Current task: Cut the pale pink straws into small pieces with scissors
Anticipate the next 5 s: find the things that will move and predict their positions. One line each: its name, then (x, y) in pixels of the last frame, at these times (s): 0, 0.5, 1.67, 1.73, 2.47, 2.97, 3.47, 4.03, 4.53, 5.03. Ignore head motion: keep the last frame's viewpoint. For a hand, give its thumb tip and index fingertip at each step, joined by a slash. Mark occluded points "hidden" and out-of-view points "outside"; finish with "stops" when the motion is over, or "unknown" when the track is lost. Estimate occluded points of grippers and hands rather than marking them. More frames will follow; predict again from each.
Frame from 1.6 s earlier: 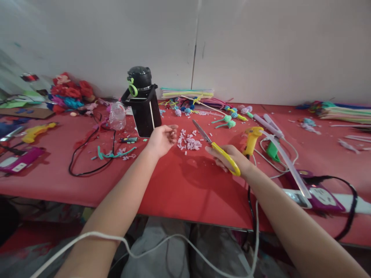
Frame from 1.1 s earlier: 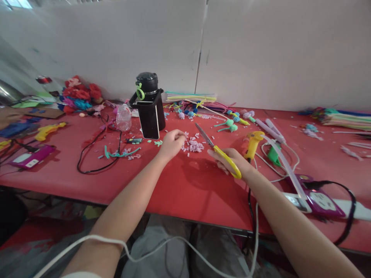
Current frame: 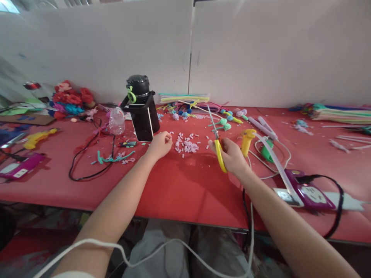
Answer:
yellow-handled scissors: (217, 141) (229, 135) (216, 137) (215, 137) (226, 133) (223, 136) (221, 136) (214, 135) stops
left hand: (171, 142)/(172, 140) (167, 132)/(171, 127) (189, 125)/(188, 118) (190, 124)/(189, 117) (210, 142)/(217, 140) (172, 133)/(169, 134) (187, 138)/(188, 134) (150, 126)/(127, 116) (152, 124)/(141, 116) (145, 132)/(140, 129)
right hand: (208, 144)/(219, 150) (218, 137)/(226, 142) (209, 139)/(216, 140) (208, 139)/(215, 140) (218, 132)/(222, 139) (214, 136)/(221, 143) (212, 137)/(220, 143) (205, 136)/(207, 142) stops

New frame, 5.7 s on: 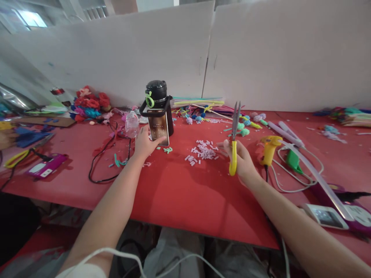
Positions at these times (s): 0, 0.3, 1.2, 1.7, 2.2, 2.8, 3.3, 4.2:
left hand: (164, 137)/(154, 127) (162, 136)/(154, 127) (164, 137)/(154, 125) (157, 134)/(150, 124) (156, 132)/(149, 125) (169, 139)/(153, 125) (162, 136)/(148, 123) (159, 137)/(147, 123)

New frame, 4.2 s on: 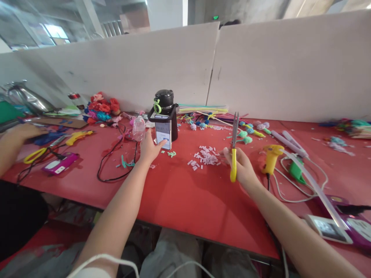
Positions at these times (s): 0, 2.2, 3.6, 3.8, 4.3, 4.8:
left hand: (164, 141)/(153, 128) (158, 126)/(156, 131) (161, 126)/(160, 126) stops

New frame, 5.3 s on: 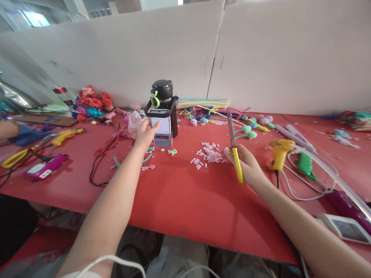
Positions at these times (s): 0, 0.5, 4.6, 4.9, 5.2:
yellow-handled scissors: (234, 148) (235, 147) hidden (246, 148) (245, 150)
left hand: (161, 122)/(159, 120) (161, 122)/(159, 120) (139, 232)/(151, 219) (203, 161)/(216, 137) (206, 153)/(206, 126)

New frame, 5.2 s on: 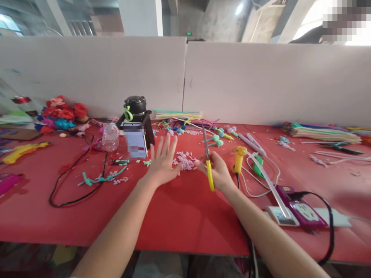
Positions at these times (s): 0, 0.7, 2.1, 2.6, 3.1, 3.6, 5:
pile of pale pink cut pieces: (185, 161) (185, 161) (185, 161) (183, 163) (191, 159) (188, 155) (190, 154)
left hand: (179, 164)/(177, 139) (175, 158)/(179, 151) (178, 161)/(181, 156) (173, 175)/(170, 165) (184, 162)/(181, 162) (194, 172)/(197, 172) (187, 164)/(188, 165)
right hand: (196, 162)/(209, 166) (195, 164)/(205, 168) (197, 162)/(208, 164) (197, 161)/(202, 164) (198, 159)/(208, 165) (197, 164)/(207, 178) (198, 166)/(208, 169)

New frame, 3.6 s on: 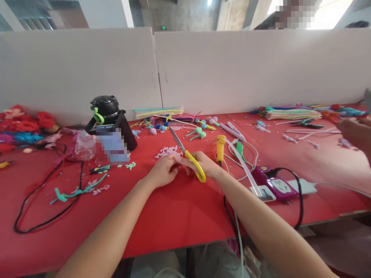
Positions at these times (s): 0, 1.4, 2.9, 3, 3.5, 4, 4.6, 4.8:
yellow-handled scissors: (186, 153) (195, 151) (182, 163) (183, 162) (190, 163) (188, 168) stops
short pale pink straw piece: hidden hidden (149, 150) (150, 150) (161, 162) (160, 160) (157, 159) (157, 159)
left hand: (178, 168)/(182, 168) (170, 162)/(171, 163) (148, 152)/(150, 150) (148, 153)/(151, 151) (163, 162)/(160, 165) (162, 160)/(159, 164) (157, 158)/(155, 161) (157, 158)/(155, 162)
right hand: (178, 160)/(190, 173) (179, 162)/(190, 163) (178, 170)/(193, 168) (180, 168)/(195, 168) (185, 171)/(202, 169) (183, 179)/(200, 174) stops

